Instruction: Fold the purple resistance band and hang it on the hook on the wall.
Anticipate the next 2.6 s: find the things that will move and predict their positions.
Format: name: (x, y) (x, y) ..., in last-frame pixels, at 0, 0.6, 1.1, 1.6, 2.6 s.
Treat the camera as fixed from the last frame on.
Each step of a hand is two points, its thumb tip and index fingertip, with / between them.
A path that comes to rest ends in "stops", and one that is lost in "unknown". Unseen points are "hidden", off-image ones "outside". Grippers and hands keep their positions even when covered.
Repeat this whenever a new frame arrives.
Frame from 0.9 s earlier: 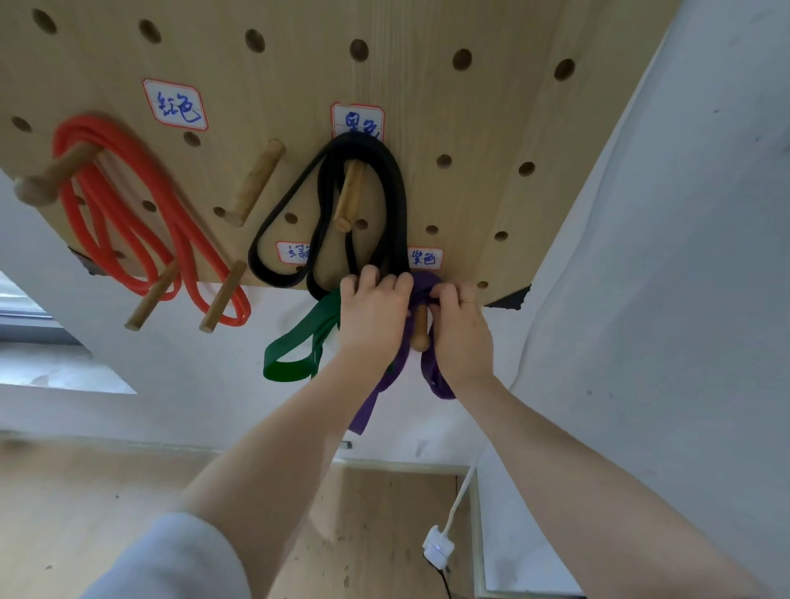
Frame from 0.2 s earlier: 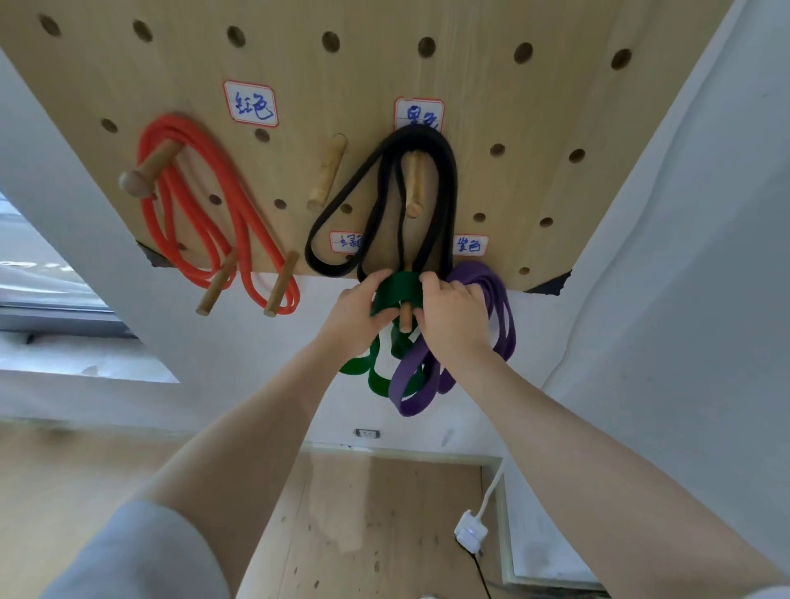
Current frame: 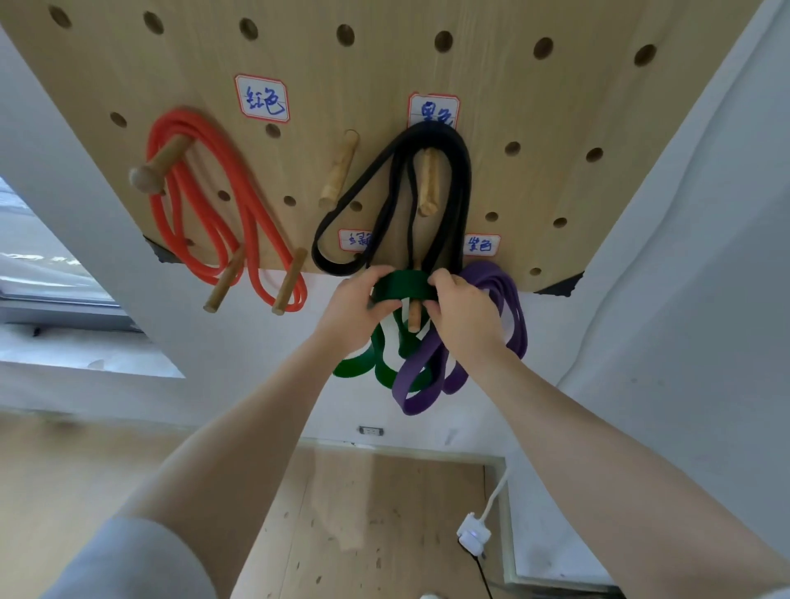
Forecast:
green resistance band: (395, 327) (399, 327) (393, 337) (401, 332) (272, 362)
left hand: (394, 295)/(394, 265) (390, 297)/(380, 270) (343, 316)/(343, 291) (404, 310)/(392, 268) (254, 304)/(271, 289)
right hand: (429, 292)/(431, 280) (436, 296)/(427, 283) (414, 305)/(403, 286) (427, 295)/(425, 271) (276, 305)/(279, 289)

